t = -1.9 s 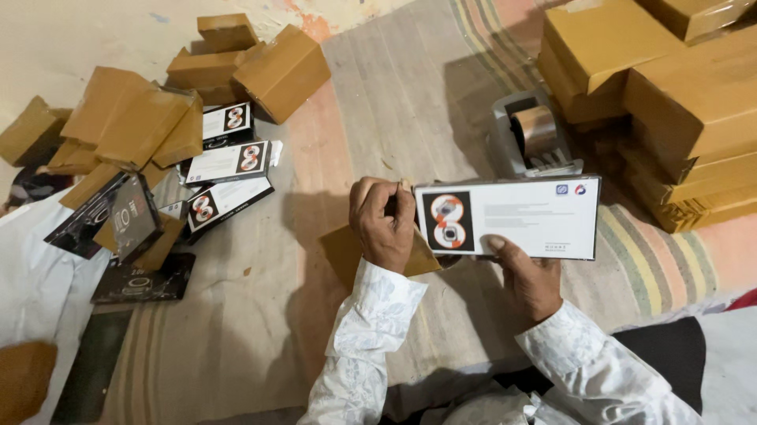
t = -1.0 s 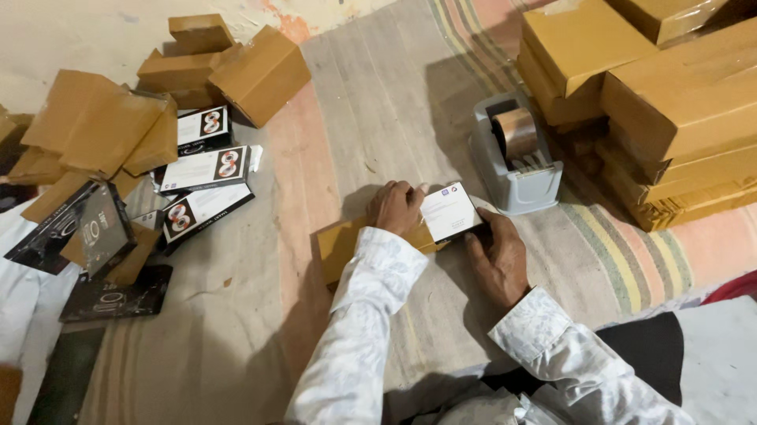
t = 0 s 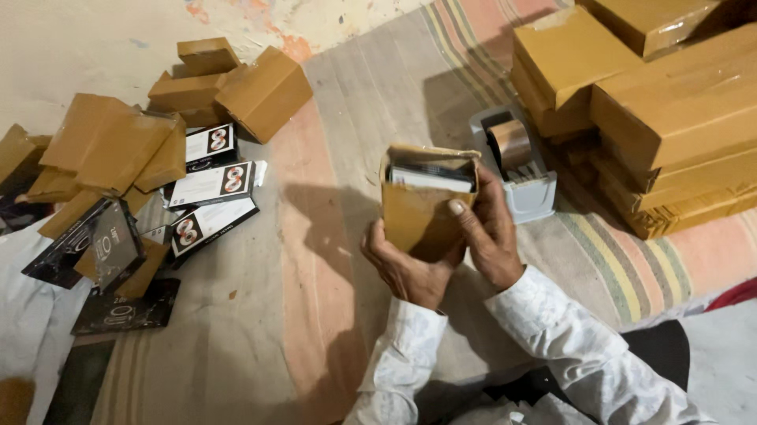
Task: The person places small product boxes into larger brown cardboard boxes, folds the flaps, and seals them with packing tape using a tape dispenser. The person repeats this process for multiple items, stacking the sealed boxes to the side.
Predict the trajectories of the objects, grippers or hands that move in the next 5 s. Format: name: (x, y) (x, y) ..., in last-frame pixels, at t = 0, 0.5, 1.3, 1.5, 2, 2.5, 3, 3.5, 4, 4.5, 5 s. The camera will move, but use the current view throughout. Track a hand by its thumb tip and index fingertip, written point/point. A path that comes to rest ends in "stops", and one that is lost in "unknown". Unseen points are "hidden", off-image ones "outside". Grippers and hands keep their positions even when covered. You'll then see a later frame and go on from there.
white product box with figure-8 graphic: (431, 177) (433, 198) (420, 205) (419, 206) hidden hidden hidden hidden hidden hidden hidden
flat brown cardboard box: (426, 213) (440, 220) (425, 227) (424, 226) (427, 230) (426, 233) (415, 225) (437, 206) (403, 234) stops
left hand: (460, 235)/(381, 216) (410, 198)/(410, 188) (376, 208)/(386, 187) (383, 208)/(384, 184) (390, 201)/(401, 189) (392, 211)/(403, 201) (459, 236)/(390, 195) (466, 199)/(431, 154) (484, 219)/(452, 188) (487, 205)/(440, 187) (499, 197)/(440, 186)
right hand: (455, 207)/(466, 167) (464, 193)/(458, 174) (461, 184)/(433, 172) (459, 189)/(439, 165) (456, 189)/(438, 183) (455, 199)/(436, 194) (446, 219)/(443, 185) (478, 271)/(481, 191) (540, 177)/(543, 167) (516, 155)/(511, 152) (510, 145)/(522, 159)

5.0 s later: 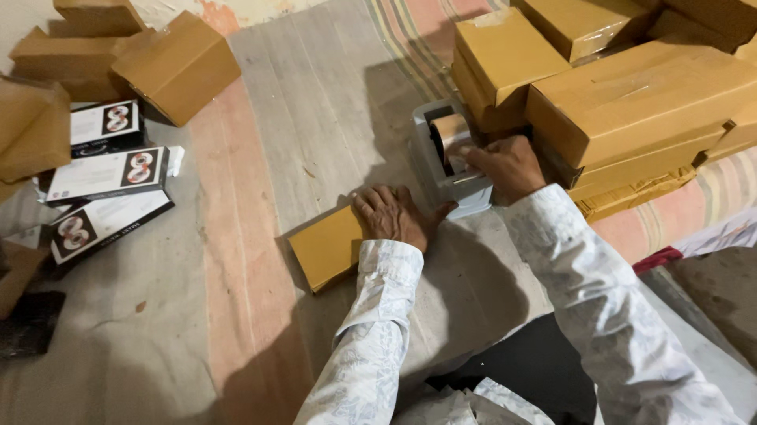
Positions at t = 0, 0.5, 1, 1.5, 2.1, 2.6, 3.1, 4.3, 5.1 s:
flat brown cardboard box: (349, 238) (350, 242) (347, 241) (339, 243) (323, 256) (314, 253) (319, 256) (358, 215) (359, 216)
strip of clear tape: hidden (473, 174) (467, 199) (468, 228) (377, 247) (363, 250) (370, 253) (350, 194) (361, 207)
left hand: (453, 203)/(393, 189) (440, 206)/(392, 186) (446, 206)/(392, 187) (410, 235)/(388, 198) (383, 271)/(350, 240) (374, 269)/(308, 233) (387, 276)/(336, 226) (382, 209)/(325, 186) (334, 209)/(324, 200)
right hand: (463, 152)/(472, 166) (482, 182)/(487, 201) (476, 195)/(476, 209) (477, 224)/(472, 237) (397, 251)/(392, 223) (371, 246)/(371, 192) (388, 253)/(405, 217) (375, 203)/(374, 179) (401, 191)/(389, 180)

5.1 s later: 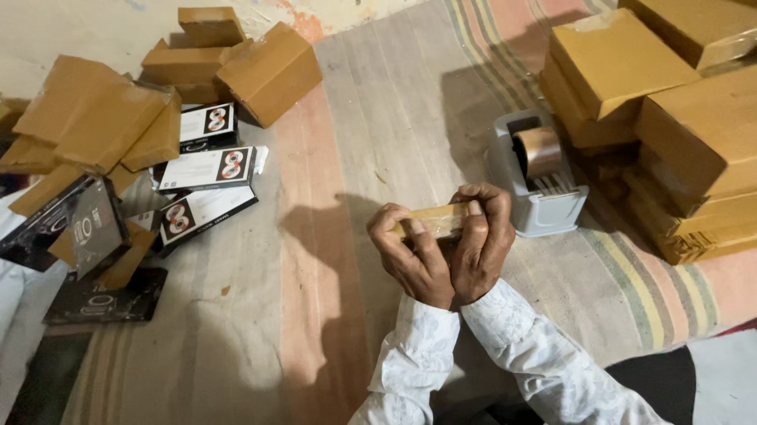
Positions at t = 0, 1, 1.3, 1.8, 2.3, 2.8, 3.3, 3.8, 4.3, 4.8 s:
flat brown cardboard box: (438, 230) (417, 242) (417, 250) (411, 256) (431, 243) (431, 241) (432, 242) (428, 234) (434, 242) (424, 233)
left hand: (415, 222)/(404, 212) (396, 189)/(387, 205) (375, 214)/(361, 202) (374, 226)/(366, 232) (425, 219)/(392, 211) (416, 226)/(404, 216) (437, 249)/(406, 208) (412, 258)/(394, 231) (418, 234)/(382, 206) (410, 217)/(388, 205)
right hand: (482, 209)/(470, 196) (427, 199)/(431, 204) (394, 206)/(409, 220) (418, 240)/(431, 217) (442, 226)/(461, 203) (417, 225)/(423, 214) (439, 276)/(448, 215) (458, 249)/(467, 219) (447, 219)/(466, 202) (440, 219)/(450, 200)

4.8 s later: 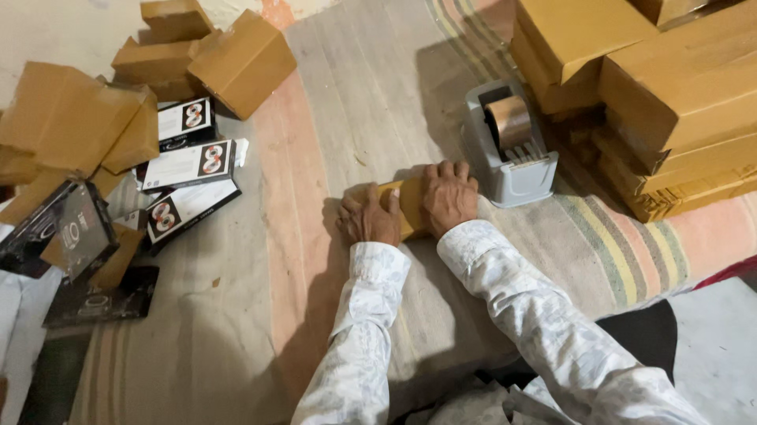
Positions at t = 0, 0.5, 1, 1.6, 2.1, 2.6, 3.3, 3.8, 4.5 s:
left hand: (393, 192)/(371, 183) (383, 193)/(370, 187) (383, 197)/(369, 188) (397, 197)/(396, 183) (417, 233)/(389, 187) (400, 238)/(391, 191) (392, 193)/(383, 193) (398, 192)/(388, 191) (387, 200)/(376, 188)
right hand: (422, 192)/(432, 173) (423, 196)/(431, 170) (436, 185)/(457, 159) (411, 198)/(417, 182) (413, 214)/(425, 177) (438, 231)/(421, 176) (413, 194)/(430, 177) (421, 197)/(429, 177) (429, 195)/(437, 161)

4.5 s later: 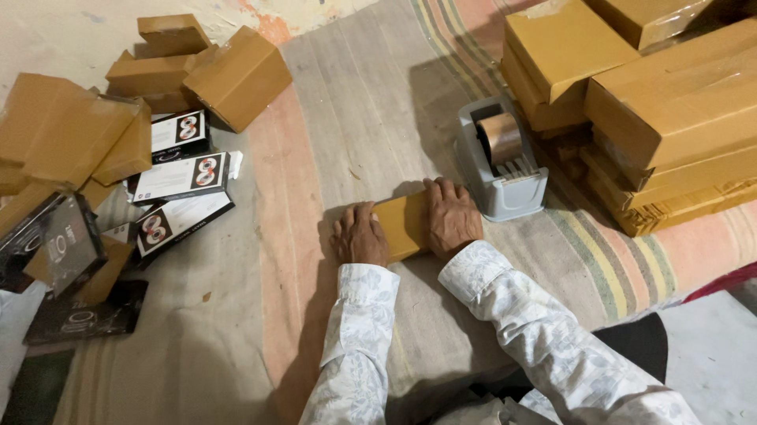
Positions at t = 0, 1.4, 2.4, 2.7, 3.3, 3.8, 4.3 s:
flat brown cardboard box: (405, 226) (396, 227) outside hidden hidden hidden hidden
left hand: (380, 214)/(369, 202) (320, 229)/(335, 210) (359, 220)/(365, 213) (351, 228)/(358, 224) (332, 223)/(342, 219) (240, 116)/(197, 91) (243, 122)/(219, 93)
right hand: (422, 209)/(429, 176) (425, 250)/(407, 192) (700, 106)/(751, 70) (466, 189)/(473, 159) (380, 267)/(380, 250) (381, 280)/(380, 258) (379, 272)/(378, 249)

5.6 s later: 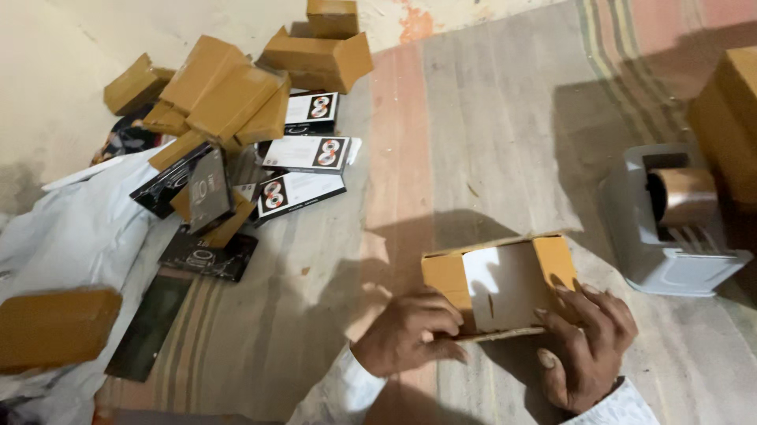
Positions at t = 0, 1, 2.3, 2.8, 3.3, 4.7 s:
deep brown cardboard box with flaps: (500, 287) (485, 281) (484, 294) (476, 290) (507, 287) (540, 282)
black ULTRA product box with white back: (306, 153) (297, 137) (473, 293) (470, 277) (518, 249) (519, 277)
left hand: (463, 343)/(457, 333) (286, 169)/(289, 159) (428, 306)/(452, 302) (431, 290)/(444, 309) (473, 283)/(465, 240) (465, 276)/(460, 230)
right hand: (538, 345)/(547, 308) (525, 332)/(531, 321) (536, 295)/(538, 253) (490, 335)/(460, 219) (530, 309)/(517, 191) (542, 289)/(535, 236)

